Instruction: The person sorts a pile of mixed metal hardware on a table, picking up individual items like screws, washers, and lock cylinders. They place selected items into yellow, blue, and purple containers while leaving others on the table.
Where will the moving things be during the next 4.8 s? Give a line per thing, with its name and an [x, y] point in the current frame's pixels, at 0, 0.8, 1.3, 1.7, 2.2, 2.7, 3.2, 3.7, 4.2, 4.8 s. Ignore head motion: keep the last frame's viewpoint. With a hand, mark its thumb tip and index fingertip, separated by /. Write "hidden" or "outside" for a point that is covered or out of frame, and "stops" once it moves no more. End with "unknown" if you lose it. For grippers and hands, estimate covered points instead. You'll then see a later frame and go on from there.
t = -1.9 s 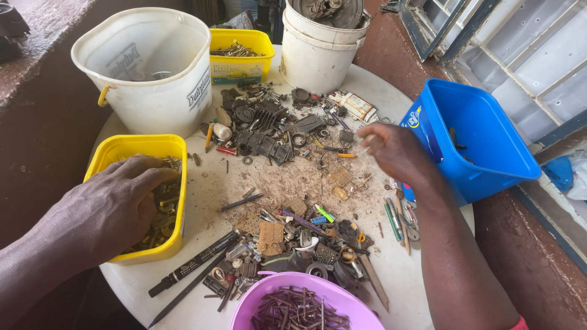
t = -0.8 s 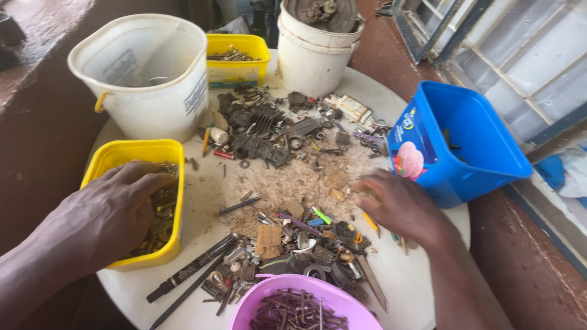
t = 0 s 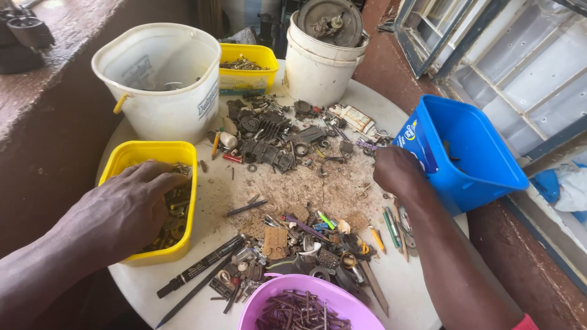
right hand: [385, 167]/[381, 167] [416, 129]/[410, 118] [385, 189]/[380, 170] [392, 186]/[379, 187] [368, 191]/[377, 198] [371, 197]/[375, 205] [370, 194]/[369, 201] [377, 185]/[377, 197] [378, 209]/[381, 219] [389, 192]/[381, 176]

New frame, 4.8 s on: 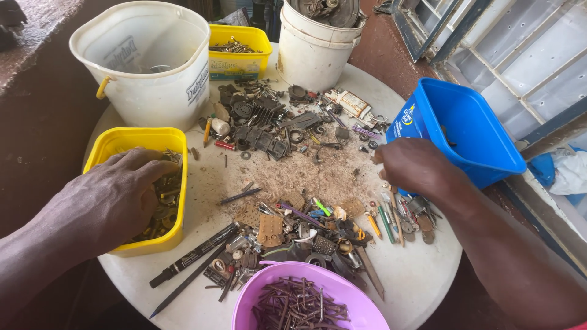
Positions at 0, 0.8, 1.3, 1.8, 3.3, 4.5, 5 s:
green pen: [386, 224] [386, 224] [386, 224] [389, 245] [396, 250] stops
right hand: [386, 176]/[378, 160] [390, 178]/[388, 190] [376, 159]/[372, 149] [394, 213]/[391, 215] [372, 154]/[365, 154] [354, 137]/[347, 128] [363, 139]/[361, 131]

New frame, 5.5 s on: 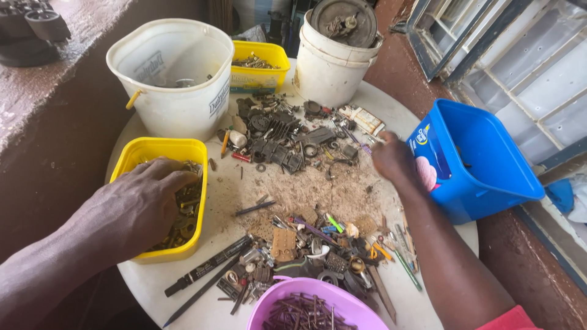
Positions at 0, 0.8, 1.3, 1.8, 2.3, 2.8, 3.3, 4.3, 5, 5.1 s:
short purple plastic piece: [367, 149] [359, 172] hidden hidden hidden hidden hidden hidden [366, 175] [366, 175]
small dark washers: hidden [358, 151] [356, 156] [359, 156] [350, 159] [353, 160] [350, 163] hidden hidden hidden
left hand: [168, 199]/[198, 174] [164, 197]/[194, 176] [161, 200]/[194, 178] [163, 199]/[193, 178] [162, 199]/[193, 177] [162, 197]/[192, 176] [124, 155]/[150, 122] [140, 138]/[155, 135] [148, 141]/[158, 137] [149, 145]/[159, 140]
right hand: [376, 144]/[379, 137] [362, 150]/[351, 145] [363, 152]/[356, 148] [366, 156]/[358, 146] [360, 163]/[348, 146] [356, 166]/[349, 147] [356, 175]/[342, 147] [345, 143]/[333, 130] [343, 152]/[340, 144] [352, 140]/[345, 131]

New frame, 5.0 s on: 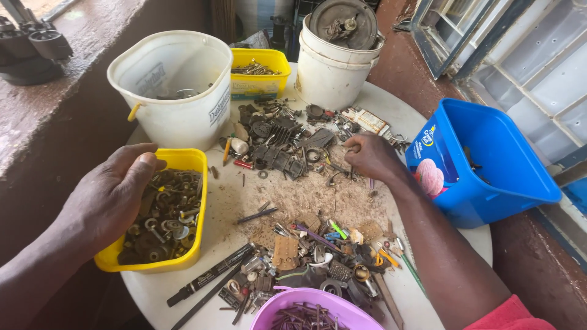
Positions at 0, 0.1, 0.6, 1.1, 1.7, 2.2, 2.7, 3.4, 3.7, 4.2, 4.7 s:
small silver metal rod: hidden hidden hidden hidden hidden hidden hidden hidden [310, 149] [264, 178] [374, 109]
round metal bearing: [313, 155] [313, 155] [313, 155] [313, 155] [327, 163] [279, 172] [234, 187] [155, 214] [155, 214] hidden hidden
left hand: [149, 155]/[160, 149] [150, 158]/[161, 152] [153, 161]/[164, 155] [155, 162]/[165, 157] [158, 166]/[166, 160] [148, 155]/[162, 154] [147, 154]/[166, 161] [149, 153]/[164, 158] [157, 166]/[164, 158] [210, 204]/[214, 181] [212, 215]/[216, 203]
right hand: [348, 156]/[344, 148] [356, 144]/[350, 134] [349, 149]/[343, 143] [350, 150]/[341, 142] [331, 169]/[326, 171] [272, 193]/[255, 174] [273, 151]/[261, 145] [317, 145]/[318, 145] [314, 148]/[305, 139] [275, 178]/[272, 172] [385, 113]/[387, 104]

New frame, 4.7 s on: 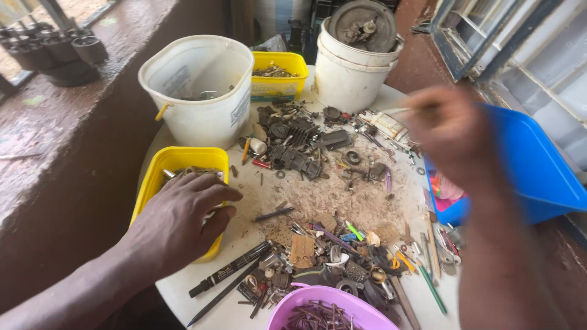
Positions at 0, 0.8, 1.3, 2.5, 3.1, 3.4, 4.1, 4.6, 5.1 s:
dark ring: [353, 158] [353, 158] [353, 158] [368, 144] [361, 146] [364, 145] hidden hidden hidden
right hand: [406, 115]/[408, 107] [350, 164]/[349, 166] [506, 120]/[506, 119] [381, 142]/[366, 144] [373, 141]/[353, 140] [373, 141]/[358, 140] [456, 115]/[455, 103] [358, 178]/[355, 178] [381, 184]/[368, 187]

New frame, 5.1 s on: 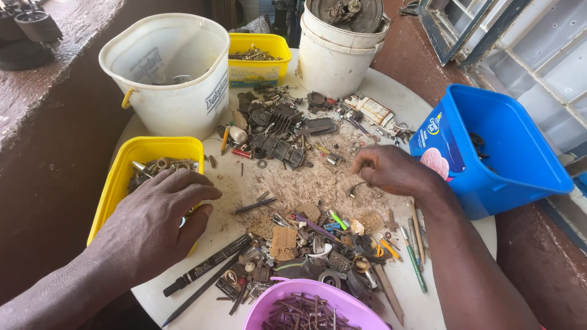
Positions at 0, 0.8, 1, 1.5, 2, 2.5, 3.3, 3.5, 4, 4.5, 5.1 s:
left hand: [210, 207]/[218, 198] [210, 211]/[218, 200] [211, 210]/[217, 202] [210, 210]/[218, 198] [209, 211]/[217, 203] [208, 211]/[217, 204] [255, 248]/[262, 233] [253, 248]/[257, 239] [163, 189]/[172, 184] [153, 201]/[168, 206] [207, 203]/[223, 199]
right hand: [366, 172]/[353, 176] [356, 189]/[356, 186] [354, 205]/[345, 210] [365, 177]/[371, 184] [360, 157]/[360, 155] [365, 147]/[358, 134] [273, 240]/[276, 229] [267, 246]/[271, 235] [362, 158]/[357, 143] [374, 162]/[369, 157] [378, 137]/[372, 137]

